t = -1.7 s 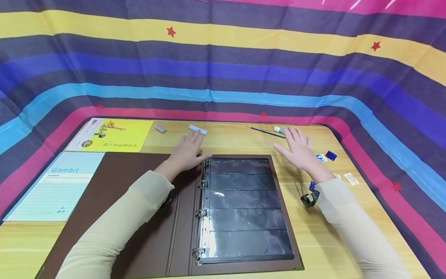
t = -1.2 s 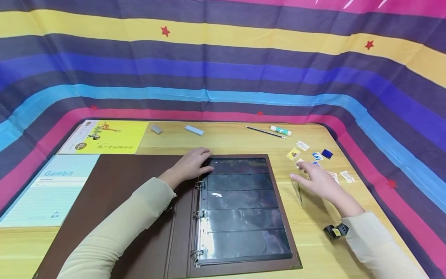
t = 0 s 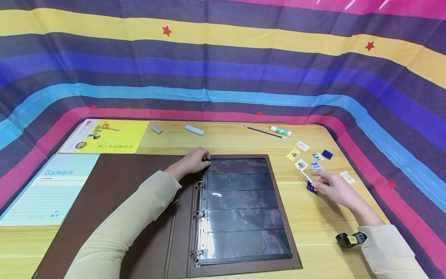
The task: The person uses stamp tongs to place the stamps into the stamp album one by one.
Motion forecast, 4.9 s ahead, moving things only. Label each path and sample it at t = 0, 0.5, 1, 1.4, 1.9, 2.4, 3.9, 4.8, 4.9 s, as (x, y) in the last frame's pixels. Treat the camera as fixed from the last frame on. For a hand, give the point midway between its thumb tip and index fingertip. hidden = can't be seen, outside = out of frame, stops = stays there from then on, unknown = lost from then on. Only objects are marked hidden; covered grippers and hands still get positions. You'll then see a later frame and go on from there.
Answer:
metal stamp tongs: (309, 179) (323, 180) (321, 193) (304, 184) (300, 171) (300, 173) (227, 149) (225, 159) (225, 160)
dark blue stamp with white spots: (311, 188) (311, 188) (311, 186) (300, 183) (300, 183) (298, 184) (220, 155) (217, 166) (217, 167)
right hand: (313, 183) (331, 184) (329, 196) (309, 187) (302, 174) (305, 172) (232, 149) (227, 158) (228, 158)

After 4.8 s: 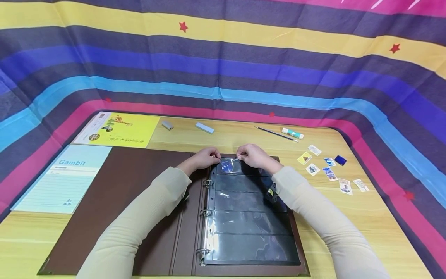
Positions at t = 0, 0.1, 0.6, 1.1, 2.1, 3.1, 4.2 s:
metal stamp tongs: (235, 160) (235, 160) (260, 147) (307, 157) (319, 176) (310, 163) (248, 143)
white stamp with dark picture: (313, 170) (313, 170) (313, 170) (313, 170) (308, 172) (304, 173) (240, 149)
right hand: (237, 158) (238, 158) (262, 147) (311, 156) (325, 177) (315, 163) (253, 142)

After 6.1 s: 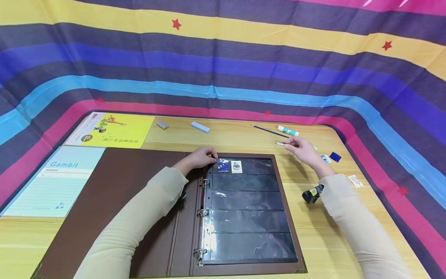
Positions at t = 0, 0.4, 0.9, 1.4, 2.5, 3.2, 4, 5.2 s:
metal stamp tongs: (281, 143) (308, 150) (306, 149) (310, 151) (268, 142) (265, 157) (261, 154) (263, 160)
yellow stamp: (300, 155) (300, 155) (300, 155) (301, 157) (255, 148) (254, 164) (256, 164) (259, 168)
right hand: (286, 145) (314, 149) (312, 149) (315, 153) (274, 141) (270, 156) (262, 153) (265, 157)

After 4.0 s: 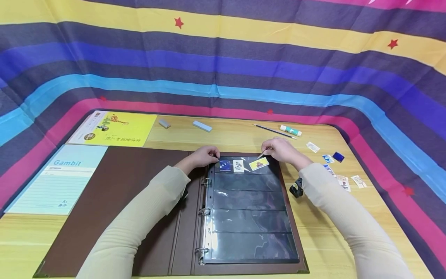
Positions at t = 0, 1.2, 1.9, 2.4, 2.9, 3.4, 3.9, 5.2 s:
metal stamp tongs: (263, 153) (265, 160) (283, 149) (321, 160) (348, 180) (347, 181) (350, 183) (254, 156)
white stamp with reddish figure: (344, 183) (344, 183) (344, 183) (344, 183) (344, 183) (342, 186) (340, 188) (244, 164)
left hand: (216, 159) (216, 159) (214, 157) (217, 172) stops
right hand: (264, 153) (267, 156) (289, 148) (326, 163) (356, 185) (356, 187) (357, 187) (259, 155)

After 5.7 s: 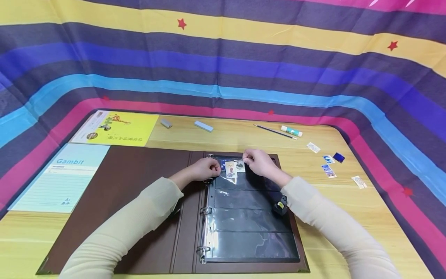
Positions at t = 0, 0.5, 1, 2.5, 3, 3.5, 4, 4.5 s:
metal stamp tongs: (240, 160) (239, 171) (239, 172) (336, 175) (332, 166) (330, 167) (318, 156) (271, 153)
white stamp with reddish figure: (231, 170) (230, 180) stops
blue and white patterned stamp: (329, 171) (329, 171) (329, 171) (327, 170) (323, 170) (323, 172) (308, 163) (261, 160)
right hand: (244, 160) (242, 169) (241, 169) (344, 177) (341, 170) (340, 170) (326, 158) (276, 153)

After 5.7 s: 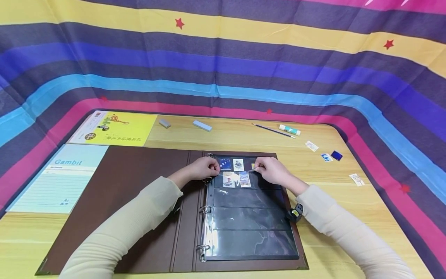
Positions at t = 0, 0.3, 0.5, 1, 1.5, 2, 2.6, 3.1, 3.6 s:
metal stamp tongs: (251, 170) (252, 170) (252, 171) (268, 158) (319, 149) (320, 152) (305, 157) (307, 148) (306, 149)
pale white stamp: (311, 146) (311, 146) (311, 146) (311, 146) (311, 146) (311, 146) (303, 154) stops
right hand: (257, 170) (258, 170) (257, 170) (273, 159) (323, 151) (327, 154) (311, 157) (313, 150) (312, 149)

